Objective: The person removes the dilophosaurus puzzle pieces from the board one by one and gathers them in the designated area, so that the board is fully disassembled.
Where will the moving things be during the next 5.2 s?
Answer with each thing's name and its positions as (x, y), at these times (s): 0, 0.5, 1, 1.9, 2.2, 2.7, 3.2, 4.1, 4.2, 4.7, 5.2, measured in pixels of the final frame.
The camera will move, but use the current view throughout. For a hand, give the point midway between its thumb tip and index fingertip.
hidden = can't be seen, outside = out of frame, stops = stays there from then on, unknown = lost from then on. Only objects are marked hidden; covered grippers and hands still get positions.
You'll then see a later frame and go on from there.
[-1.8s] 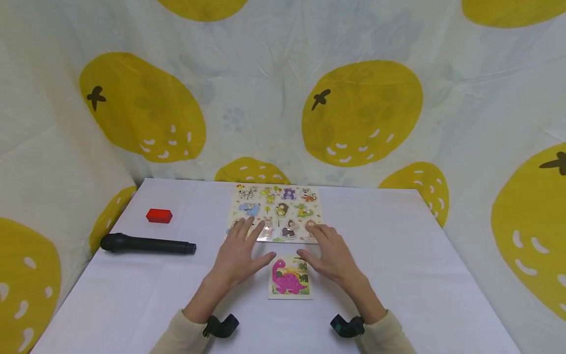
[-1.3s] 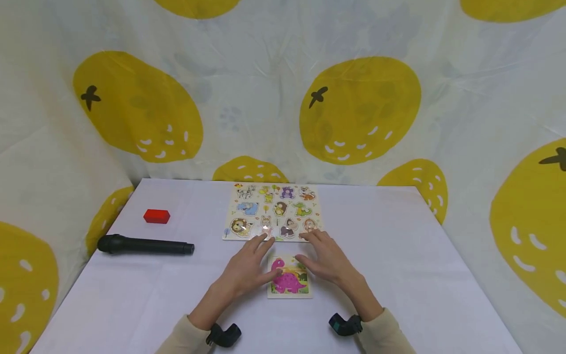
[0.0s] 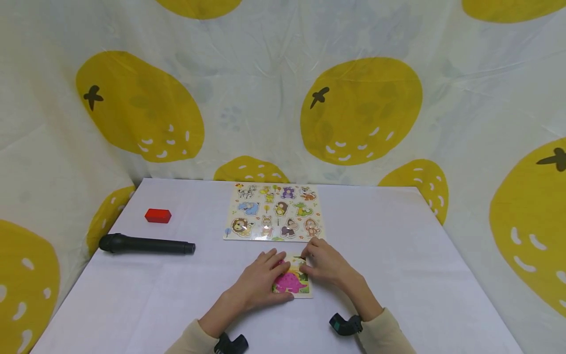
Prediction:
puzzle piece with dark green leaves: (301, 262) (301, 262) (301, 262) (301, 262) (301, 262) (301, 262) (300, 262) (299, 261) (299, 262) (311, 254) (334, 246)
right hand: (307, 266) (307, 266) (308, 261) (310, 260) (309, 261) (310, 258) (310, 259) (307, 261) (307, 260) (319, 251) (342, 241)

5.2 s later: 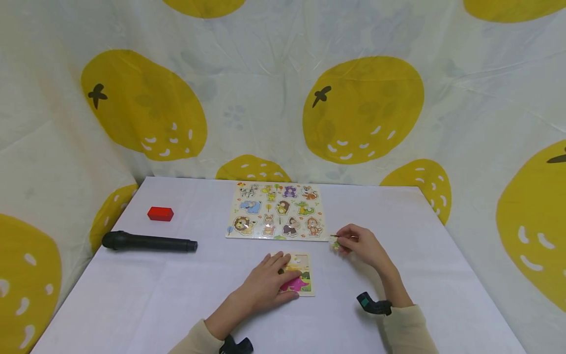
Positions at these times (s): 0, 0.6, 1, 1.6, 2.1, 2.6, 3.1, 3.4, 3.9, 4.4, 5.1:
puzzle piece with dark green leaves: (335, 244) (358, 243) (367, 245) stops
right hand: (343, 240) (368, 239) (376, 242) (377, 244) (377, 245) (371, 235) (337, 237) (321, 246) (307, 258) (304, 263) (302, 260)

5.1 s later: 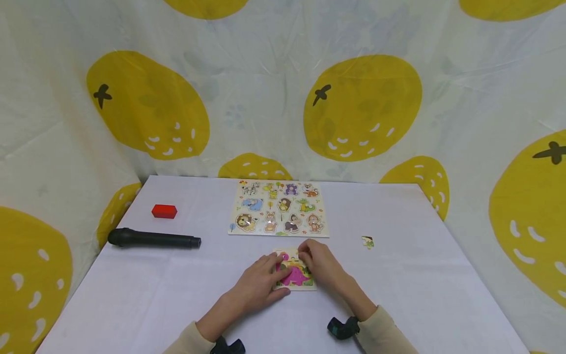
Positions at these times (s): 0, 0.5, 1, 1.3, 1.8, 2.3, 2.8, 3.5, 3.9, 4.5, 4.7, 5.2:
cream puzzle piece with pink patch: (292, 256) (291, 255) (297, 250) (309, 242) (330, 235) (348, 231) (351, 238) stops
right hand: (304, 255) (301, 255) (310, 248) (322, 241) (343, 233) (361, 229) (365, 237) (360, 242) (358, 237) (332, 236) (321, 238) (299, 251)

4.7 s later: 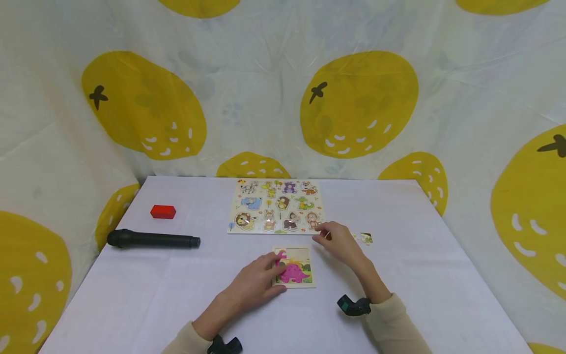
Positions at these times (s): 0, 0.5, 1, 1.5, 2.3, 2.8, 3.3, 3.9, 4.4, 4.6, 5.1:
puzzle piece with pink dinosaur head: (281, 254) (281, 254) (281, 254) (281, 254) (280, 254) (280, 255) (279, 255) (280, 255) (280, 254) (281, 252) (297, 245)
right hand: (320, 236) (298, 249) (290, 259) (289, 260) (290, 260) (292, 257) (291, 257) (290, 258) (289, 257) (290, 254) (305, 246)

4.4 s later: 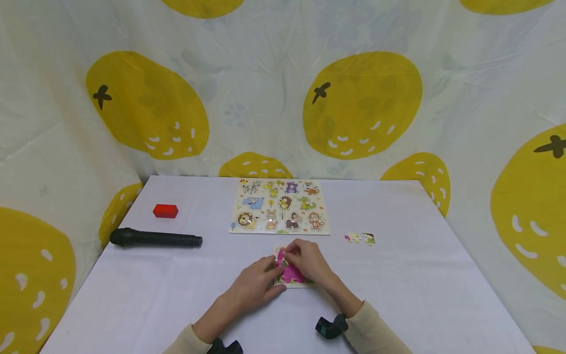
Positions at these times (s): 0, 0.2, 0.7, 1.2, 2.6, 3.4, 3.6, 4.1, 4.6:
puzzle piece with pink dinosaur head: (282, 254) (283, 252) (299, 245) (324, 240) (338, 239) stops
right hand: (291, 257) (292, 255) (307, 246) (333, 241) (344, 243) (337, 241) (331, 244) (317, 256) (313, 267)

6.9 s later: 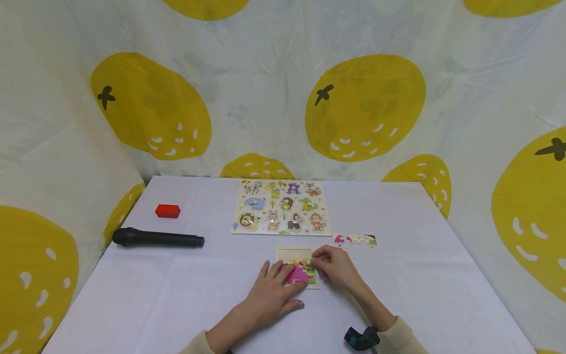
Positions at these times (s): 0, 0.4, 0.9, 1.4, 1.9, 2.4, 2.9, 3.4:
yellow and green puzzle piece: (307, 265) (310, 261) (333, 257) (361, 253) (372, 253) (372, 254) (372, 253) hidden
right hand: (317, 262) (322, 258) (345, 255) (373, 255) (385, 255) (380, 256) (381, 255) (364, 243)

